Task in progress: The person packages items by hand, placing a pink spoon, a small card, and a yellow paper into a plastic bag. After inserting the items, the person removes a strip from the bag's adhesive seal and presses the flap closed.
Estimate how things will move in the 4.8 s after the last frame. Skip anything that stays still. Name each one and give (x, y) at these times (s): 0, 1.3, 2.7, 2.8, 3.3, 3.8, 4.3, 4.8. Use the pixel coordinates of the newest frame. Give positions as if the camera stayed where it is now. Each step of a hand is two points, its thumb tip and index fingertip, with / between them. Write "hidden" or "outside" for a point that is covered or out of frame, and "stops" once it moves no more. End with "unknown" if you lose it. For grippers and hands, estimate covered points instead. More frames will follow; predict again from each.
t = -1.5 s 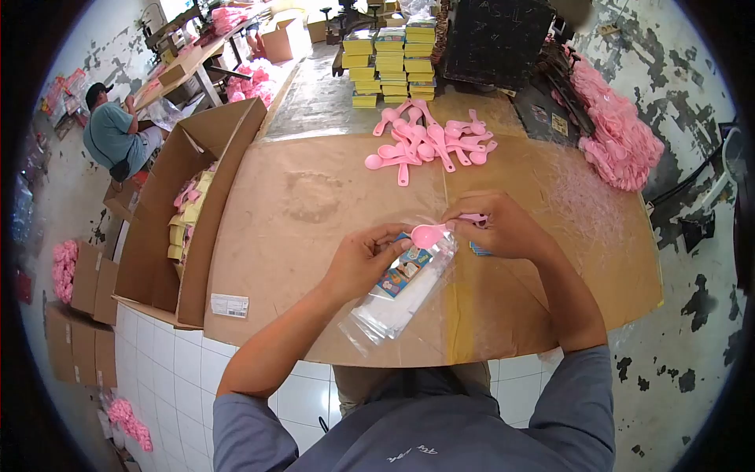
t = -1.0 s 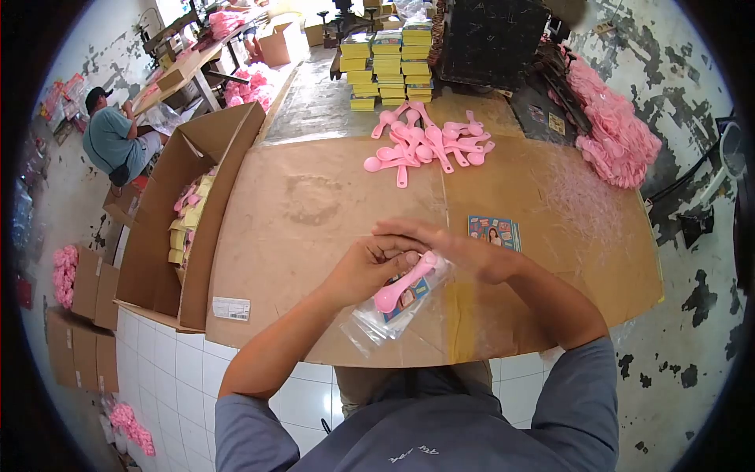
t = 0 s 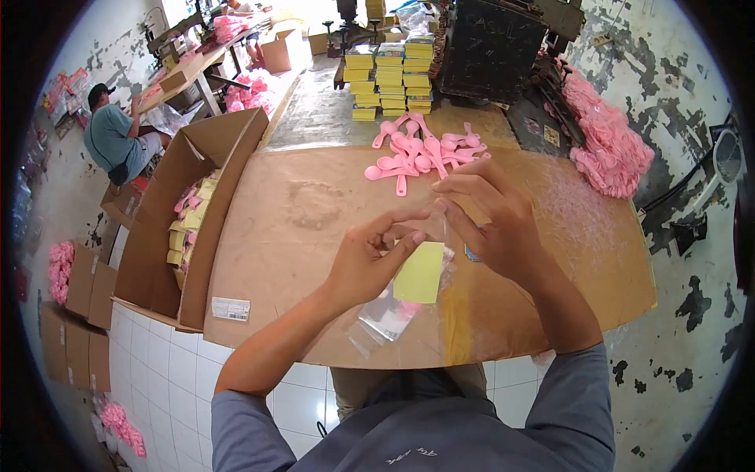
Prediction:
clear plastic bag: (419, 267) (414, 257) (423, 259) (424, 259) (421, 256) (356, 177) hidden hidden
blue picture card with yellow back: (419, 273) (414, 262) (423, 259) (424, 259) (421, 255) (354, 175) hidden hidden
pink plastic spoon: (413, 302) (415, 290) (425, 288) (426, 288) (423, 286) (385, 199) hidden hidden
blue picture card with yellow back: (472, 253) (472, 253) (472, 253) (472, 253) (472, 253) (472, 253) (472, 253) (488, 220)
left hand: (421, 240)/(423, 215) (408, 230)/(413, 221) (398, 243)/(412, 234) (398, 236)/(413, 233) (402, 237)/(411, 228) (339, 185)/(344, 177) (405, 256)/(392, 240) (402, 256)/(395, 250)
right hand: (447, 208)/(443, 193) (562, 182)/(559, 170) (448, 235)/(436, 232) (447, 234)/(435, 232) (439, 246)/(429, 226) (463, 227)/(452, 207) (490, 244)/(488, 224) (492, 227)/(489, 218)

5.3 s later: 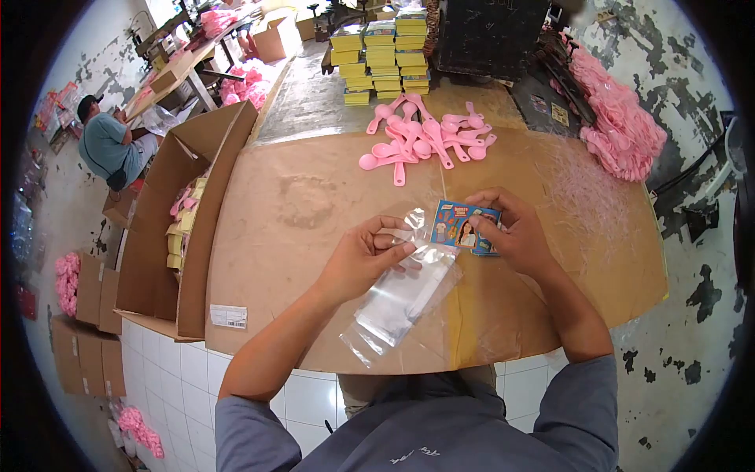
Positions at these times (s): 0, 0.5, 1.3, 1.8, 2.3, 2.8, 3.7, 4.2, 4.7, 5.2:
clear plastic bag: (399, 269) (404, 282) (398, 271) (401, 274) (398, 261) (400, 281) (402, 293) (382, 289) (408, 265) (404, 273)
blue picture card with yellow back: (465, 225) (422, 266) (386, 274) (390, 274) (385, 262) (386, 291) (385, 312) (340, 322) (374, 320) (375, 307)
pink plastic spoon: hidden hidden hidden (467, 205) (453, 213) (443, 235) (405, 284) (384, 284) (410, 248) (397, 310)
pink plastic spoon: hidden hidden (441, 144) (452, 227) (464, 249) stops
left hand: (411, 248)/(411, 229) (420, 268)/(423, 233) (405, 241)/(405, 219) (407, 251)/(411, 228) (402, 236)/(404, 210) (410, 245)/(417, 235) (412, 258)/(421, 254) (402, 258)/(421, 240) (405, 257)/(414, 225) (405, 252)/(404, 222)
right hand: (474, 223)/(468, 203) (441, 249)/(429, 236) (458, 117)/(456, 111) (462, 169)/(454, 161) (459, 215)/(443, 201) (440, 234)/(431, 226) (398, 250)/(364, 224) (411, 268)/(399, 252) (433, 230)/(410, 210) (424, 226)/(416, 212)

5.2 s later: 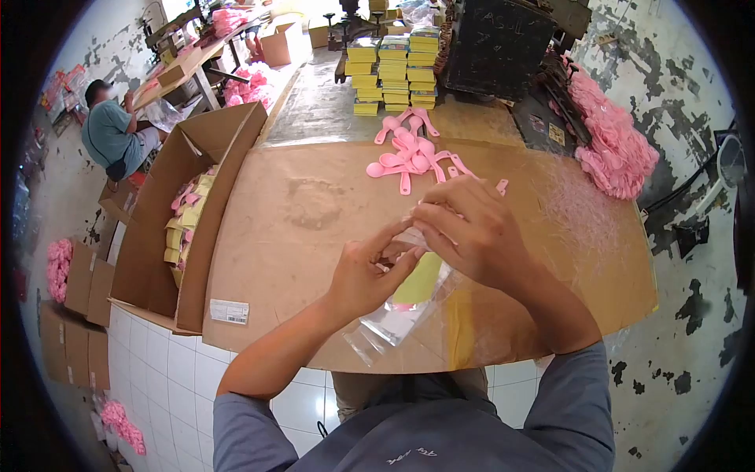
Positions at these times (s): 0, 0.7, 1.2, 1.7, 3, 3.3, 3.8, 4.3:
clear plastic bag: (413, 271) (418, 267) (418, 270) (416, 266) (432, 266) (434, 267) (434, 269) (432, 260)
blue picture card with yellow back: (415, 278) (418, 271) (417, 276) (416, 271) (432, 267) (434, 268) (434, 269) (432, 260)
pink plastic spoon: (405, 306) (413, 301) (420, 304) (417, 300) (429, 298) (432, 296) (433, 299) (431, 291)
left hand: (413, 253)/(413, 225) (412, 241)/(416, 215) (408, 238)/(410, 212) (407, 235)/(407, 210) (414, 246)/(422, 237) (412, 249)/(419, 237) (413, 249)/(419, 239) (414, 241)/(419, 219)
right hand: (434, 228)/(429, 214) (567, 201)/(566, 201) (574, 195)/(567, 177) (586, 186)/(582, 174) (449, 244)/(444, 239) (454, 243)/(446, 241) (453, 250)/(448, 242) (451, 261)/(441, 229)

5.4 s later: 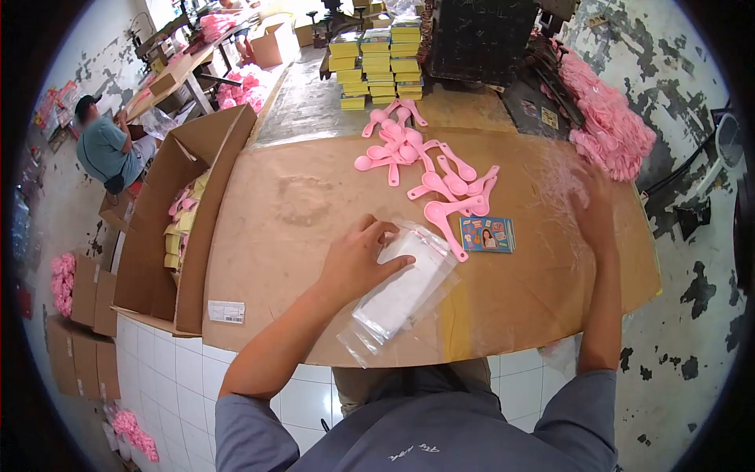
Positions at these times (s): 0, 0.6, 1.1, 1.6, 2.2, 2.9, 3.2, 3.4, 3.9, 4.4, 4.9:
clear plastic bag: (401, 283) (399, 281) (405, 281) (404, 265) (417, 261) (419, 263) (410, 263) (408, 256) (404, 262) (415, 291) (398, 304)
blue picture card with yellow back: (486, 235) (488, 229) (443, 285) (425, 276) (444, 221) (416, 261) (402, 272) (400, 264) (400, 264) (411, 300) (397, 306)
pink plastic spoon: (447, 230) (447, 230) (447, 230) (447, 230) (447, 230) (447, 230) (447, 230) (449, 216) (452, 227) (437, 277) (405, 306)
left hand: (408, 263)/(394, 234) (402, 265)/(396, 248) (400, 248)/(400, 240) (385, 228)/(388, 222) (403, 240)/(397, 211) (411, 258)/(412, 221) (405, 247)/(405, 220) (402, 238)/(400, 215) (409, 248)/(412, 228) (426, 275)/(431, 261) (418, 269)/(431, 253)
right hand: (572, 194)/(576, 171) (508, 223)/(507, 212) (461, 270)/(457, 264) (442, 263)/(437, 256) (462, 220)/(455, 206) (437, 247)/(433, 226) (437, 251)/(439, 244) (450, 232)/(457, 226) (454, 242)/(443, 225) (441, 259)/(426, 232) (440, 276)/(431, 265)

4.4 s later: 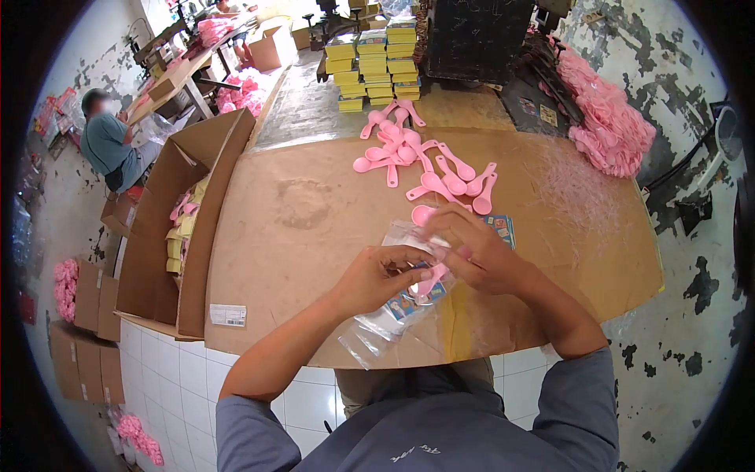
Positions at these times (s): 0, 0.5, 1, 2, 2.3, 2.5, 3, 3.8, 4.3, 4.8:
clear plastic bag: (410, 293) (400, 297) (408, 261) (413, 274) (411, 261) (407, 259) (413, 261) (422, 258) stops
blue picture card with yellow back: (410, 301) (396, 306) (402, 298) (416, 282) (411, 266) (407, 264) (413, 265) (422, 260) stops
pink plastic spoon: (432, 278) (406, 299) (417, 245) hidden hidden hidden hidden (421, 288) stops
left hand: (425, 276)/(430, 261) (417, 270)/(430, 254) (415, 263)/(419, 221) (417, 260)/(418, 219) (403, 240)/(407, 210) (398, 233)/(401, 207) (401, 232)/(404, 214) (399, 237)/(405, 225) (386, 232)/(402, 230) (397, 238)/(407, 227)
right hand: (440, 260)/(424, 233) (438, 276)/(428, 266) (435, 227)/(426, 211) (448, 192)/(449, 182) (608, 211)/(607, 218) (602, 185)/(598, 177) (478, 233)/(470, 204) (438, 229)/(429, 222) (443, 230)/(432, 229) (439, 234)/(430, 224)

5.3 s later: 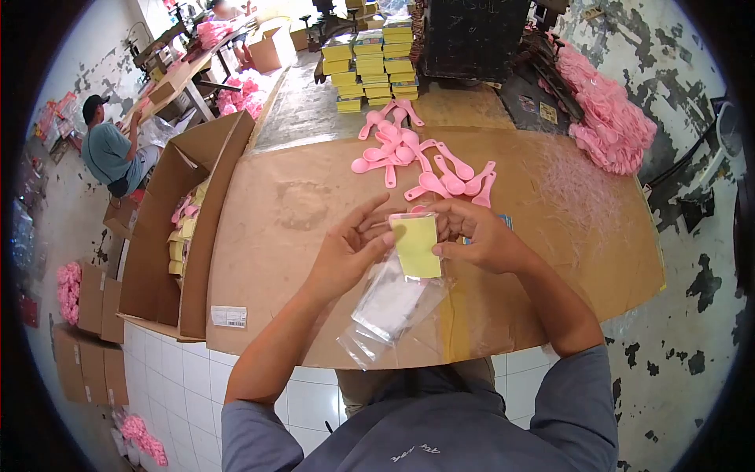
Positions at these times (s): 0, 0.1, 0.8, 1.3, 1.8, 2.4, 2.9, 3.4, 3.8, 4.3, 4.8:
clear plastic bag: (389, 304) (389, 304) (389, 304) (400, 279) (392, 287) (388, 279) (389, 290) (393, 281) (390, 267) (395, 272) (391, 291)
blue picture card with yellow back: (503, 224) (503, 224) (503, 224) (480, 234) (440, 277) (436, 277) (439, 244) (401, 262) (390, 264) (395, 267) (394, 287)
pink plastic spoon: (420, 210) (420, 210) (420, 210) (420, 210) (420, 210) (420, 210) (420, 210) (420, 210) (429, 215) (437, 234) (394, 291)
left hand: (392, 228)/(397, 207) (400, 244)/(405, 225) (401, 282)/(397, 265) (399, 268)/(396, 252) (398, 260)/(396, 233) (379, 233)/(377, 223) (404, 256)/(401, 223) (404, 253)/(400, 220) (396, 243)/(394, 217) (400, 245)/(403, 234) (409, 257)/(416, 255)
right hand: (437, 255)/(422, 215) (439, 246)/(423, 207) (497, 237)/(492, 214) (490, 234)/(488, 222) (455, 272)/(445, 263) (450, 270)/(436, 258) (457, 236)/(446, 214) (434, 255)/(427, 240) (446, 218)/(436, 202) (451, 233)/(441, 228) (440, 243)/(409, 224)

